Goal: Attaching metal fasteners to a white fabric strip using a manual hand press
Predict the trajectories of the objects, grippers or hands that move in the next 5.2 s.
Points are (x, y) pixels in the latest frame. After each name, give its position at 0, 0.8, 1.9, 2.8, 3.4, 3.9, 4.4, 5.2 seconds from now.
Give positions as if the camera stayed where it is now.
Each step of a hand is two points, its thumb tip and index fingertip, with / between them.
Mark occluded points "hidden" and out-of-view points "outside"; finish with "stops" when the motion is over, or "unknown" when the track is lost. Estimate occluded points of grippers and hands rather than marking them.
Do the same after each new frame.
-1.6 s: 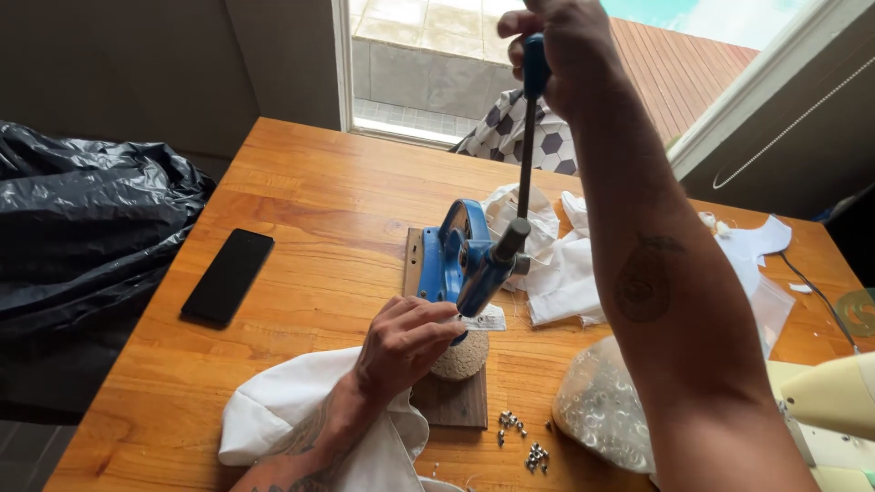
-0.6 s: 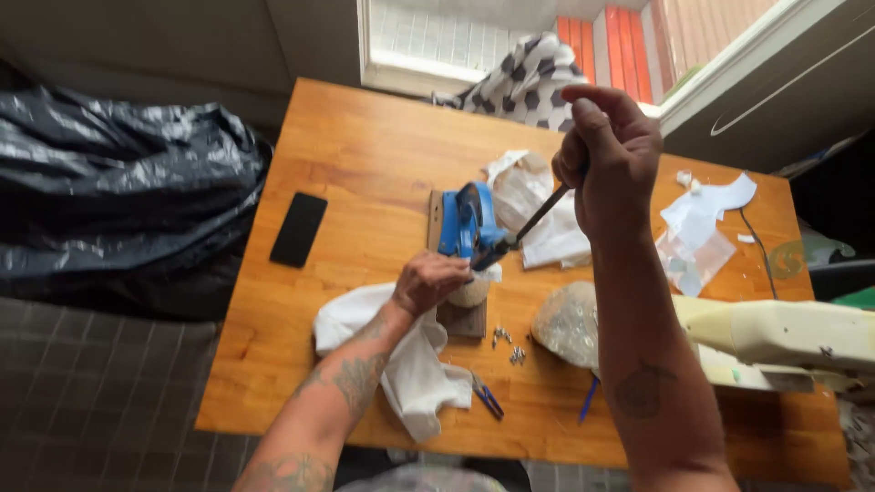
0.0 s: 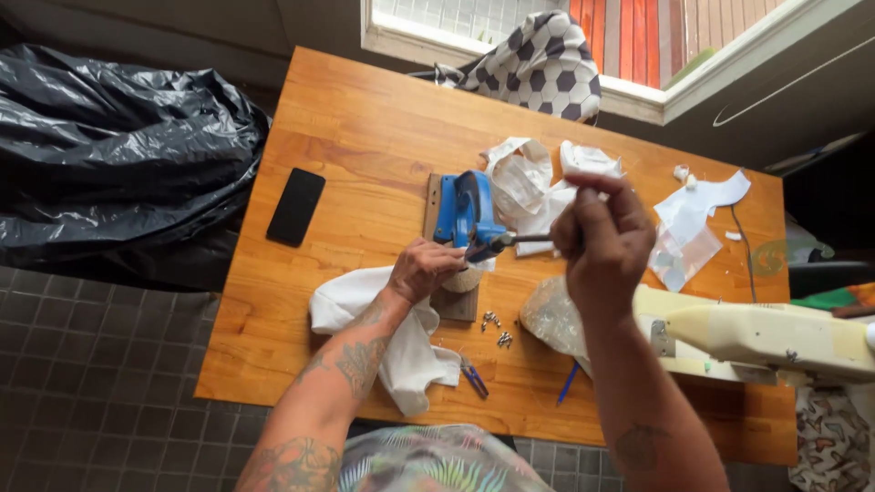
hand press lever with blue grip: (550, 238) (547, 183) (530, 291) (519, 306) (524, 304) (537, 164) (520, 162) (520, 162)
left hand: (461, 266)/(464, 271) (464, 269)/(462, 271) (440, 267)/(441, 260) (435, 269)/(436, 266) (439, 266)/(438, 265) (442, 265)/(439, 265) (454, 268)/(455, 273) (459, 268)/(463, 269)
right hand: (584, 195)/(572, 180) (564, 90)/(552, 85) (567, 324)/(533, 323) (537, 383)/(513, 377) (550, 361)/(524, 370) (536, 153)/(532, 148) (489, 263)/(475, 287) (465, 268)/(468, 272)

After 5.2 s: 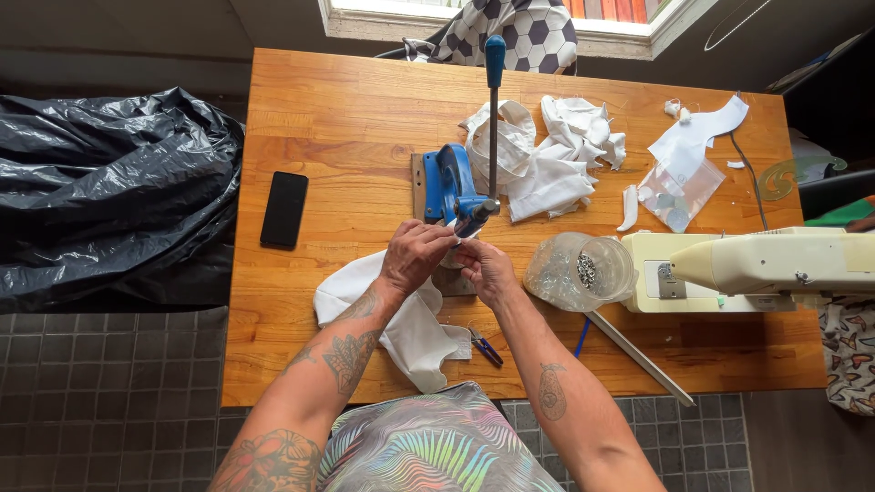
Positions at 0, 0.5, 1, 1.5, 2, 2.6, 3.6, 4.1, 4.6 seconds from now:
hand press lever with blue grip: (494, 120) (494, 120) (524, 184) (516, 244) (513, 264) (509, 268) (502, 121) stops
right hand: (459, 239)/(463, 242) (523, 83)/(515, 93) (575, 113)/(544, 151) (559, 251)/(538, 305) (556, 325)/(521, 343) (545, 354)/(514, 341) (498, 67)/(495, 65) (486, 223)/(485, 238) (473, 219)/(482, 224)

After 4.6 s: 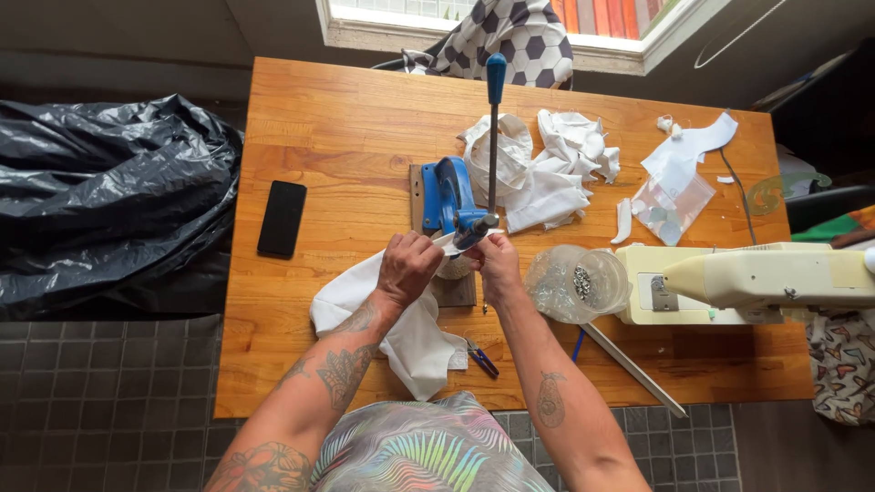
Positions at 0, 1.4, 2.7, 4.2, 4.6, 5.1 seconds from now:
white fabric garment with metal eyelets: (409, 332) (408, 334) (392, 335) (382, 336) (337, 331) (341, 331)
left hand: (443, 248)/(439, 256) (414, 291)/(414, 304) (432, 264)/(416, 278) (373, 317)/(373, 297) (335, 317)/(334, 301) (316, 336)/(318, 321)
right hand: (471, 232)/(479, 237) (469, 303)/(458, 302) (415, 368)/(427, 377) (421, 357)/(437, 346) (398, 337)/(397, 289) (410, 309)/(417, 303)

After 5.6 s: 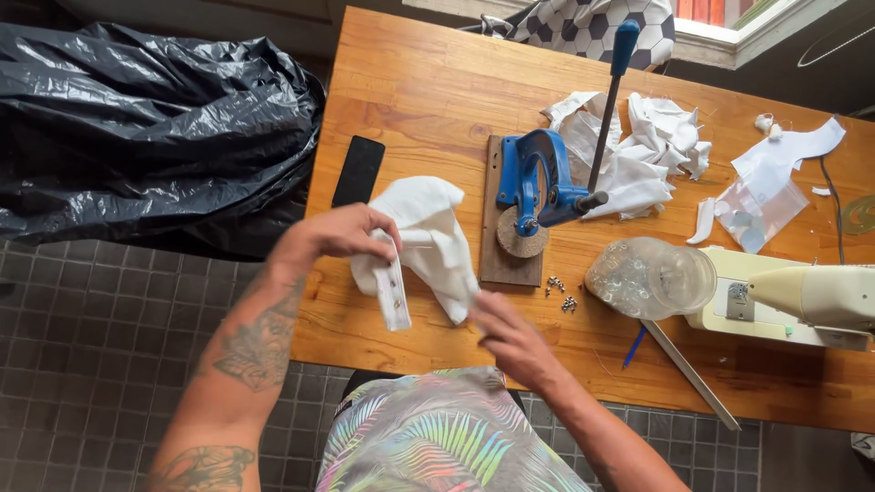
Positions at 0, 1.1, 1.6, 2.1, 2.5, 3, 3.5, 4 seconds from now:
white fabric garment with metal eyelets: (424, 249) (428, 249) (429, 251) (428, 252) (429, 251) (434, 229) (437, 201) (439, 202)
left hand: (399, 256)/(403, 246) (424, 300)/(436, 285) (437, 291)/(431, 287) (431, 292)/(430, 283) (431, 284)/(433, 273) (435, 261)/(435, 249) (438, 232)/(440, 222) (439, 231)/(440, 223)
right hand: (486, 341)/(481, 344) (436, 329)/(436, 307) (439, 343)/(436, 336) (440, 359)/(426, 341) (442, 360)/(426, 340) (434, 342)/(428, 315) (428, 321)/(428, 287) (428, 322)/(429, 287)

